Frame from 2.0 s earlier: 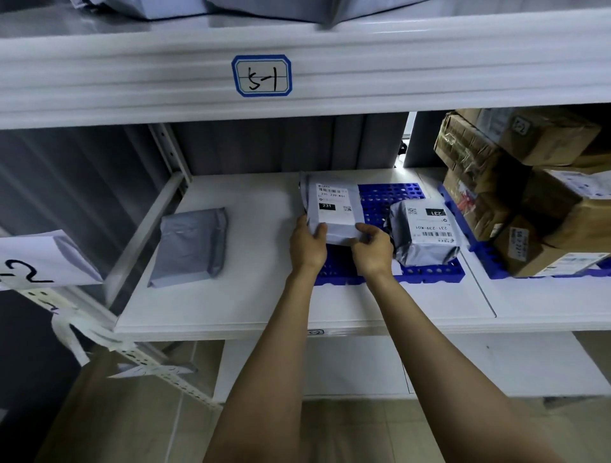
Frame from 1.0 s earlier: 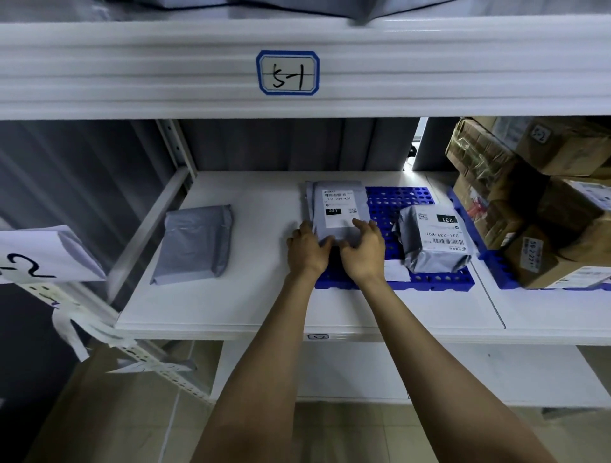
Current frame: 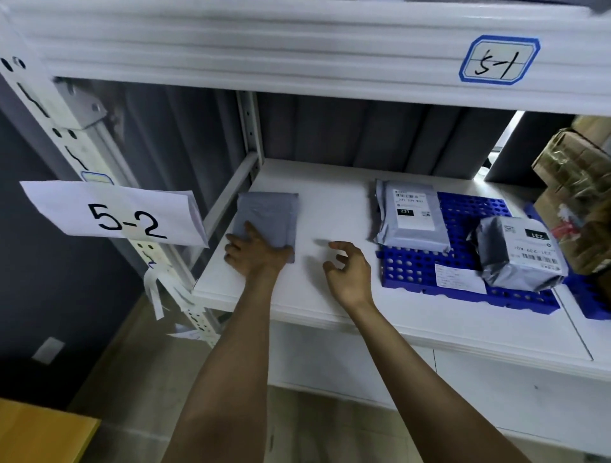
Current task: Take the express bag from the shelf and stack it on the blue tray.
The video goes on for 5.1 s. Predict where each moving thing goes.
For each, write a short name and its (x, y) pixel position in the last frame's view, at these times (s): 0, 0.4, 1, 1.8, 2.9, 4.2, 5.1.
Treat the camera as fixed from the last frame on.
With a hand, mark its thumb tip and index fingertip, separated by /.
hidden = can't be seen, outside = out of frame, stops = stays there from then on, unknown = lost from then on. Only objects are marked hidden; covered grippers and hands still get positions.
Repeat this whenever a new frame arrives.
bulky crumpled gray mailer bag: (519, 252) (519, 252) (519, 252) (519, 252) (542, 254) (548, 243) (561, 253)
gray mailer bag with white label: (266, 224) (302, 217) (415, 244) (484, 261) (477, 220) (503, 222) (534, 235)
left hand: (294, 250)/(242, 223) (317, 242)/(279, 235) (393, 261)/(426, 268) (464, 285)/(445, 267) (472, 235)/(444, 217) (503, 248)/(489, 228) (542, 269)/(520, 248)
right hand: (327, 263)/(330, 243) (346, 270)/(347, 253) (436, 263)/(437, 256) (520, 271)/(527, 257) (536, 253)/(592, 250) (531, 255)/(584, 242) (554, 273)/(598, 263)

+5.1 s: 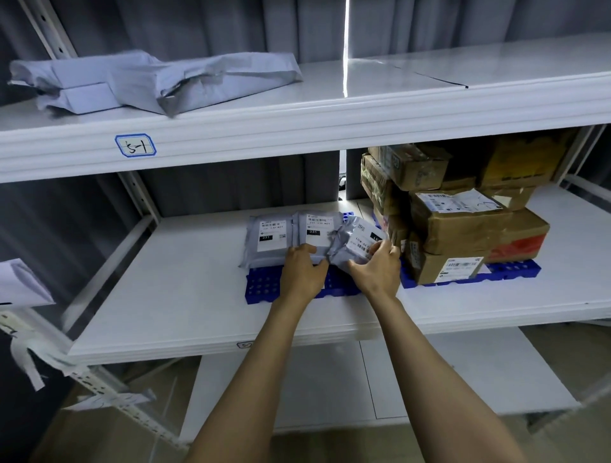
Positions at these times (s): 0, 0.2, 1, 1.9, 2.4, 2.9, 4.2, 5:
long gray mailer bag with white label: (205, 81) (205, 81) (205, 81) (234, 81) (233, 46) (226, 176) (289, 225) (297, 229)
left hand: (323, 257)/(313, 245) (326, 263)/(318, 252) (230, 93)/(241, 91) (223, 80)/(174, 55) (223, 97)/(158, 48) (258, 270)/(153, 247) (267, 251)/(240, 233) (262, 235)/(259, 228)
right hand: (347, 258)/(376, 244) (344, 258)/(374, 242) (238, 109)/(237, 103) (233, 76)/(236, 58) (262, 84)/(264, 49) (244, 257)/(281, 215) (278, 237)/(282, 235) (293, 236)/(294, 230)

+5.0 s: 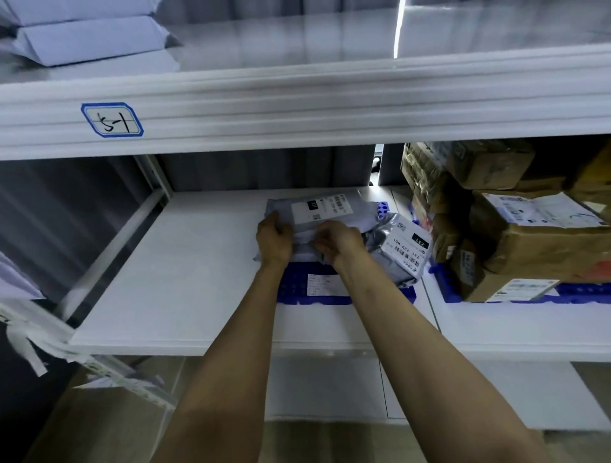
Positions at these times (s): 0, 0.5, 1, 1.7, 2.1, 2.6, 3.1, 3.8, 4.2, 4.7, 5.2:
gray mailer bag with white label: (76, 9) (76, 9) (76, 9) (76, 9) outside outside outside (44, 88) (205, 318) (218, 334) (259, 268)
left hand: (282, 227)/(279, 218) (292, 233)/(286, 218) (222, 214)/(219, 185) outside outside outside outside outside (123, 347)/(119, 339) (171, 356)/(178, 339) (232, 291)/(232, 270)
right hand: (319, 232)/(321, 226) (311, 238)/(312, 231) (231, 222)/(231, 195) outside outside outside outside (78, 206)/(95, 180) (222, 375)/(245, 374) (232, 364)/(250, 340) (277, 294)/(291, 269)

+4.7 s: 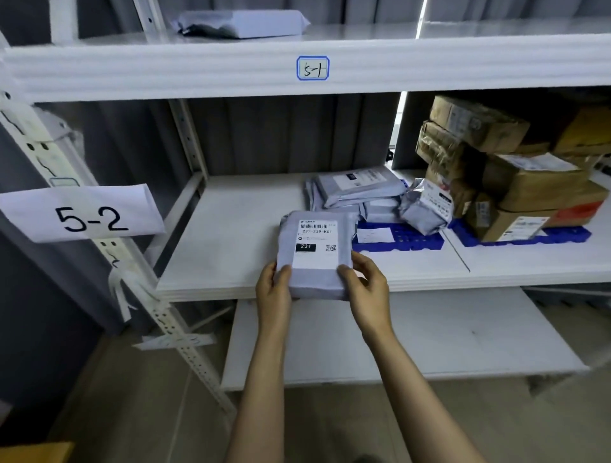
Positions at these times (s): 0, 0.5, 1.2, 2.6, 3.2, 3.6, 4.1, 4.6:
gray mailer bag with white label: (317, 252) (338, 209) (344, 183) stops
gray mailer bag with white label: (242, 23) (242, 23) (242, 23) (242, 23) (242, 23) (246, 17) (253, 20) outside
left hand: (285, 266)/(287, 256) (321, 223)/(316, 210) (347, 189)/(325, 180) (336, 162)/(319, 135) (261, 14)/outside outside/(208, 1) outside outside
right hand: (338, 267)/(343, 254) (360, 222)/(364, 208) (366, 207)/(380, 190) (366, 171)/(376, 130) outside outside outside/(296, 15) outside

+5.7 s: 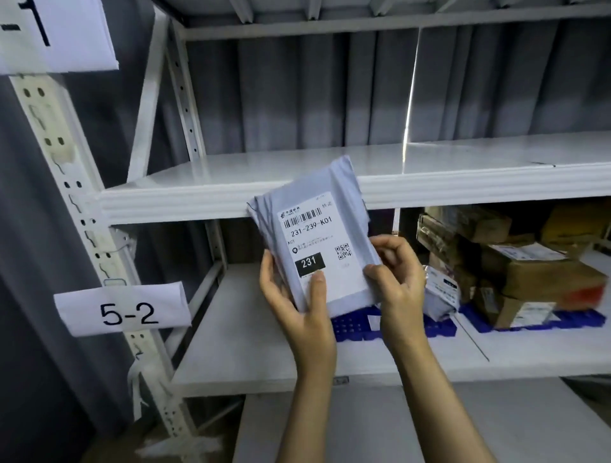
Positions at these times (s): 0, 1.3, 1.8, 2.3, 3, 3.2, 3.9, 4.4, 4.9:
gray mailer bag with white label: (317, 239) (422, 295) (430, 273) (423, 264) (405, 259) stops
left hand: (316, 273)/(273, 254) (434, 334)/(400, 297) (434, 299)/(409, 279) (415, 281)/(401, 271) (402, 281)/(389, 271) (403, 284)/(389, 270) (396, 285)/(384, 270) (370, 282)/(330, 279) (344, 289)/(340, 290)
right hand: (366, 269)/(364, 247) (450, 303)/(447, 293) (450, 287)/(449, 272) (442, 275)/(445, 264) (418, 268)/(421, 260) (416, 274)/(422, 262) (422, 281)/(434, 263) (394, 283)/(397, 263) (380, 285)/(378, 267)

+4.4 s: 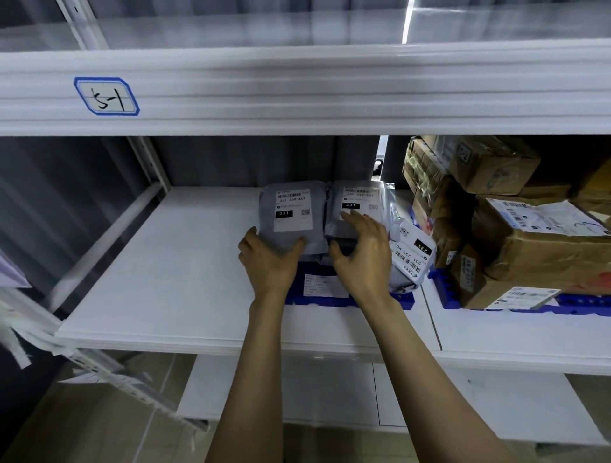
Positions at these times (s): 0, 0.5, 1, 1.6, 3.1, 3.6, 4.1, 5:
long gray mailer bag with white label: hidden hidden hidden (295, 215) (287, 209) (273, 214) (284, 225) (282, 243)
gray mailer bag with white label: (292, 218) (289, 218) (291, 201) (321, 176) (330, 181) (326, 185) (321, 188) (293, 205)
left hand: (304, 237)/(254, 226) (270, 241)/(268, 241) (263, 220)/(261, 219) (272, 222)/(270, 236) (272, 207)/(261, 221) (285, 230)/(269, 240) (269, 233)/(270, 263) (260, 235)/(261, 221)
right hand: (333, 242)/(344, 214) (314, 243)/(317, 216) (301, 241)/(293, 204) (329, 209)/(331, 177) (332, 202)/(339, 183) (331, 207)/(338, 191) (330, 212)/(331, 192) (308, 233)/(293, 202)

